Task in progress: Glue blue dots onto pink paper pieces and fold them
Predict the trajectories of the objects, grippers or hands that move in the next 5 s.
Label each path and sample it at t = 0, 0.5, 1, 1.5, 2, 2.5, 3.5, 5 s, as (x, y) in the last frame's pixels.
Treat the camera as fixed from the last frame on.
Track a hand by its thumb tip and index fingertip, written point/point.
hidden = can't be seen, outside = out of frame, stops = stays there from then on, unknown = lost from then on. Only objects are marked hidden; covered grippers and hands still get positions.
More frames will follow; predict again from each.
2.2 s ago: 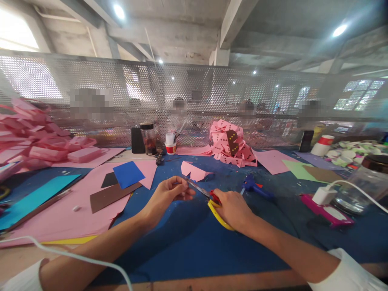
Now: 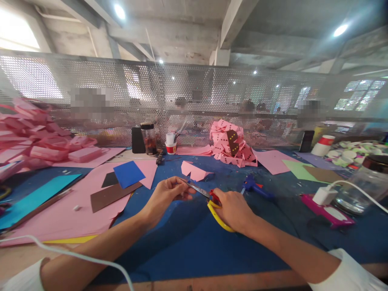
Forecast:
left hand: (189, 183)/(188, 187) (189, 183)/(187, 189) (189, 182)/(190, 185) (186, 181)/(187, 184) (191, 196)/(192, 196) (187, 207)/(190, 211) stops

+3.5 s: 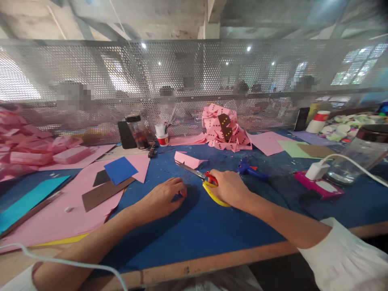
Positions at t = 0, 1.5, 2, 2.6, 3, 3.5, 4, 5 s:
thin blue paper strip: hidden hidden (185, 189) (188, 193) (191, 192) (190, 196) (189, 196) (187, 200)
left hand: (180, 197)/(185, 198) (179, 198)/(186, 200) (185, 190)/(184, 190) (190, 192)/(189, 189) (191, 195)/(191, 192) (191, 194)/(190, 193) (191, 194)/(191, 192) (190, 196)/(195, 195)
right hand: (205, 184)/(212, 182) (205, 185)/(210, 181) (203, 184)/(211, 187) (199, 184)/(206, 188) (200, 184)/(205, 189) (200, 187)/(205, 189) (198, 189)/(203, 190) (199, 190)/(202, 190)

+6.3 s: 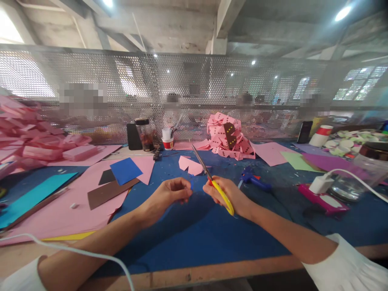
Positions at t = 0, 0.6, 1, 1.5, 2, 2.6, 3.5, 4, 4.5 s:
yellow and red scissors: (212, 182) (210, 192) (209, 193) (209, 194) (210, 194) (210, 194) (211, 189) (211, 185) (210, 181)
thin blue paper strip: (192, 192) (190, 182) (192, 185) (192, 186) (193, 185) (193, 185) (188, 183) (189, 195) (193, 208)
left hand: (193, 192)/(191, 192) (187, 181)/(185, 184) (187, 181)/(184, 184) (187, 182)/(185, 185) (188, 182)/(185, 185) (188, 182)/(184, 186) (187, 183)/(185, 184) (191, 191)/(188, 191) (197, 206)/(198, 204)
right hand: (204, 187)/(209, 192) (208, 195)/(211, 190) (210, 195)/(212, 191) (208, 197)/(212, 192) (208, 196)/(213, 192) (208, 196)/(213, 193) (210, 192)/(211, 190) (206, 189)/(210, 195) (201, 191)/(207, 195)

